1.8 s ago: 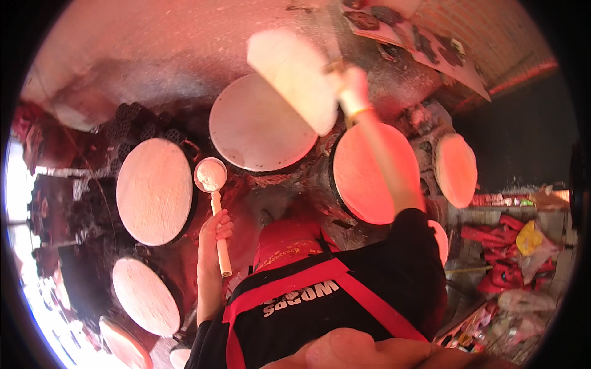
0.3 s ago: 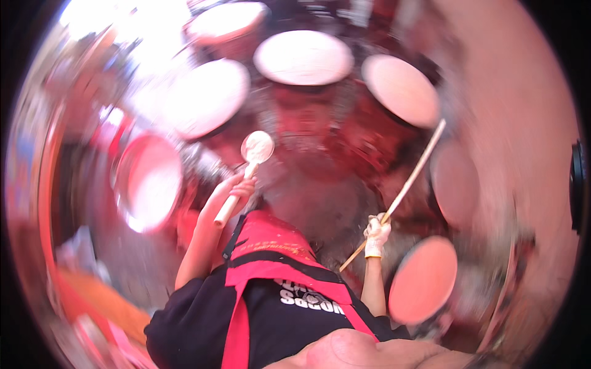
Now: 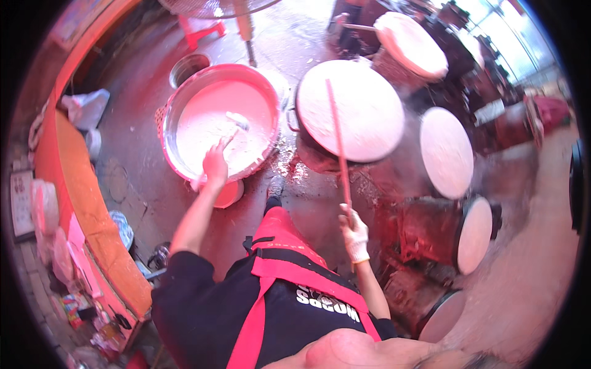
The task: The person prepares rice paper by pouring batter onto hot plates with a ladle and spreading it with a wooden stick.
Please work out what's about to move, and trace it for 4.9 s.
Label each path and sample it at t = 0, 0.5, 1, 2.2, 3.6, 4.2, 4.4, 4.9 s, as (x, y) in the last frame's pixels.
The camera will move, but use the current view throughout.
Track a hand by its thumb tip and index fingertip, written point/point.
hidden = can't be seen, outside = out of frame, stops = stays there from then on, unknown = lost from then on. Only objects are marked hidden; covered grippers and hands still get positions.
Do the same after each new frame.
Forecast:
ladle with wooden handle: (227, 140) (244, 129) (200, 82) (446, 305) (469, 325) (467, 284) (467, 281) (461, 282)
long flat wooden stick: (344, 168) (264, 127) (268, 121) (419, 327) (423, 328) (427, 328) (436, 322) (433, 326)
left hand: (232, 153)/(231, 147) (246, 134)/(248, 132) (202, 82)/(210, 83) (448, 299)/(438, 303) (469, 321)/(463, 321) (457, 286)/(456, 282) (456, 284)/(455, 283) (449, 289)/(448, 287)
right hand: (348, 220)/(350, 207) (272, 141)/(269, 124) (294, 149)/(284, 123) (389, 337)/(393, 331) (423, 326)/(420, 327) (427, 328)/(428, 327) (435, 323)/(435, 320) (428, 329)/(429, 326)

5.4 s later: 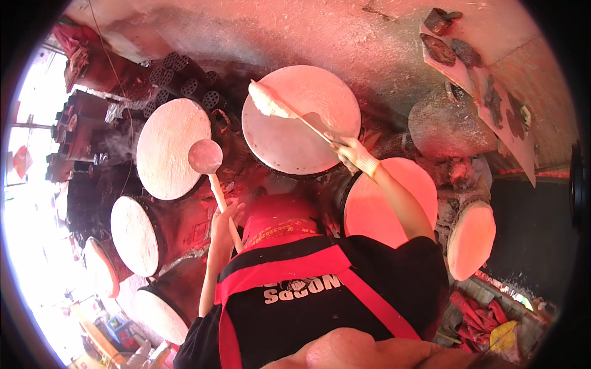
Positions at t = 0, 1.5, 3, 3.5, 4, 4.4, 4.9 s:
ladle with wooden handle: (214, 183) (171, 214) (239, 207) (242, 197) (250, 174) (273, 150) (218, 178)
long flat wooden stick: (314, 129) (249, 136) (316, 176) (337, 184) (314, 178) (285, 188) (293, 194)
left hand: (234, 204)/(234, 201) (181, 241)/(183, 234) (247, 229)/(253, 224) (239, 212)/(247, 213) (250, 185)/(251, 189) (276, 154)/(274, 158) (218, 187)/(215, 190)
right hand: (334, 147)/(328, 138) (242, 145)/(252, 140) (315, 169)/(313, 160) (326, 188)/(334, 178) (318, 199)/(321, 188) (286, 198)/(288, 188) (290, 209)/(299, 198)

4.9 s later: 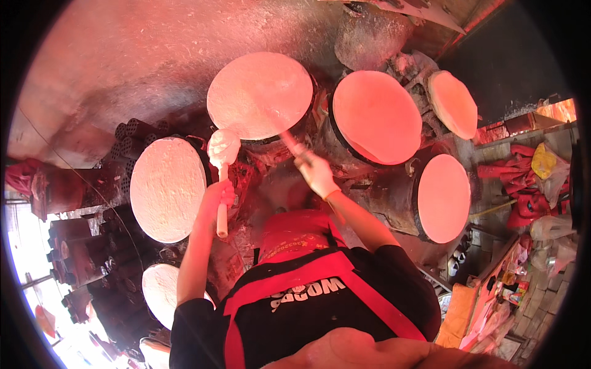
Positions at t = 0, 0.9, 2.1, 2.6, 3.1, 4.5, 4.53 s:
ladle with wooden handle: (223, 170) (327, 187) (415, 125) (397, 91) (336, 95) (314, 188) (314, 188)
long flat wooden stick: (294, 148) (384, 118) (461, 148) (404, 156) (389, 155) (414, 144) (418, 142)
round rice paper sheet: (377, 117) (384, 110) (455, 105) stops
left hand: (228, 179)/(227, 183) (319, 200)/(330, 197) (416, 131)/(411, 134) (381, 101)/(384, 95) (337, 113)/(336, 117) (329, 193)/(333, 197) (329, 194)/(333, 198)
right hand: (300, 161)/(301, 149) (398, 120)/(397, 120) (456, 149)/(452, 148) (394, 178)/(403, 170) (387, 159)/(390, 154) (418, 149)/(412, 143) (417, 144)/(412, 137)

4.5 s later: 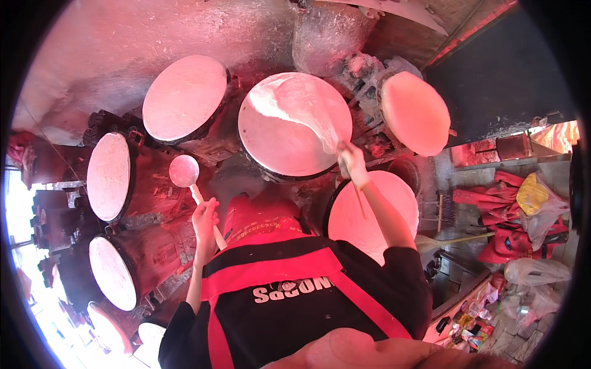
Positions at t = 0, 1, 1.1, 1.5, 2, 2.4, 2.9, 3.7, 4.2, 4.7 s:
ladle with wooden handle: (195, 192) (198, 181) (193, 180) (152, 198) (153, 205) (167, 202) (198, 204) (231, 200) (264, 162) (232, 183)
long flat wooden stick: (342, 152) (313, 174) (290, 184) (244, 118) (261, 166) (247, 167) (295, 188) (323, 181) (312, 192) (301, 208)
left hand: (209, 199)/(216, 205) (205, 196)/(209, 201) (200, 195)/(203, 201) (153, 211)/(164, 218) (147, 213)/(163, 223) (163, 211)/(178, 222) (195, 215)/(211, 224) (229, 214)/(233, 214) (267, 174)/(263, 176) (226, 188)/(228, 193)
right hand: (340, 154)/(334, 146) (318, 188)/(317, 178) (302, 210)/(304, 196) (236, 131)/(244, 125) (251, 172)/(259, 165) (248, 177)/(251, 167) (296, 200)/(296, 190) (315, 183)/(319, 172) (305, 211)/(310, 202) (294, 226)/(302, 214)

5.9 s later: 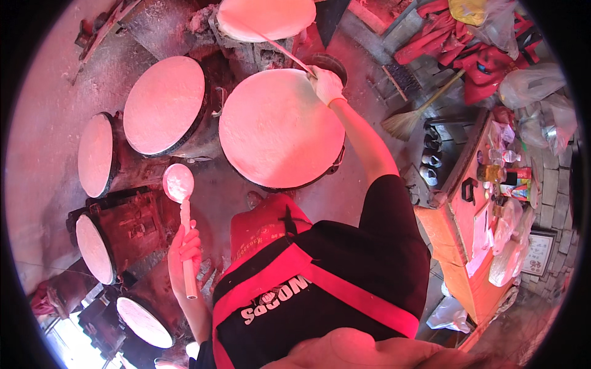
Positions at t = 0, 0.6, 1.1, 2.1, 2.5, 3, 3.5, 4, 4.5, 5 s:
ladle with wooden handle: (185, 214) (183, 210) (212, 166) (273, 161) (257, 180) (212, 226) (199, 226) (202, 231) (190, 257) (180, 234)
long flat wooden stick: (297, 61) (324, 50) (354, 99) (307, 174) (333, 175) (318, 205) (323, 194) (300, 177) (222, 164) (228, 146)
left hand: (180, 227)/(190, 221) (180, 220)/(189, 214) (216, 180)/(221, 179) (282, 168)/(281, 170) (246, 191)/(260, 193) (210, 236)/(219, 233) (197, 235)/(205, 234) (198, 239)/(208, 237) (192, 264)/(197, 261) (180, 243)/(186, 238)
right hand: (309, 77)/(311, 73) (311, 65)/(313, 68) (358, 115)/(350, 119) (319, 195)/(320, 182) (337, 193)/(341, 179) (326, 225)/(328, 209) (327, 209)/(333, 197) (297, 204)/(307, 186) (238, 175)/(241, 155) (253, 152)/(259, 146)

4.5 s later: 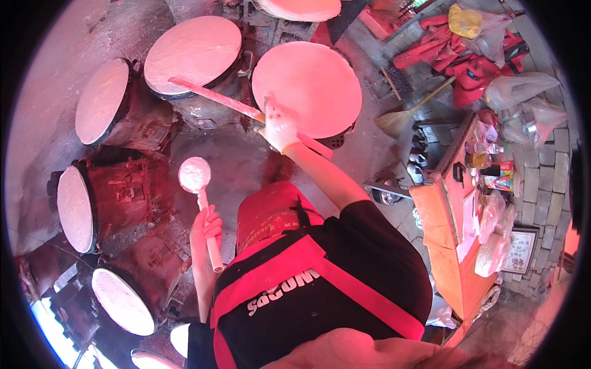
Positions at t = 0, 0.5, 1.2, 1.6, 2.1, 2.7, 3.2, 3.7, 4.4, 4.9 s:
ladle with wooden handle: (202, 200) (199, 169) (198, 62) (183, 39) (189, 78) (288, 323) (320, 328) (308, 352) outside (311, 309)
long flat wooden stick: (249, 113) (261, 95) outside (341, 24) (324, 26) (240, 280) (295, 339) (292, 331) outside (307, 232)
round rice paper sheet: (307, 89) (311, 86) outside (300, 3) outside stops
left hand: (203, 209)/(209, 206) (195, 180)/(204, 175) (189, 73)/(202, 68) (176, 45)/(186, 47) (181, 92)/(194, 83) (294, 320)/(293, 316) (324, 321)/(324, 323) (306, 350)/(306, 349) outside (318, 325)/(323, 325)
right hand: (263, 126)/(270, 106) (284, 103)/(290, 99) outside (334, 23)/(336, 27) (313, 32)/(310, 30) (255, 261)/(250, 259) (289, 326)/(288, 336) (288, 312)/(284, 327) (308, 344)/(303, 360) (346, 224)/(333, 221)

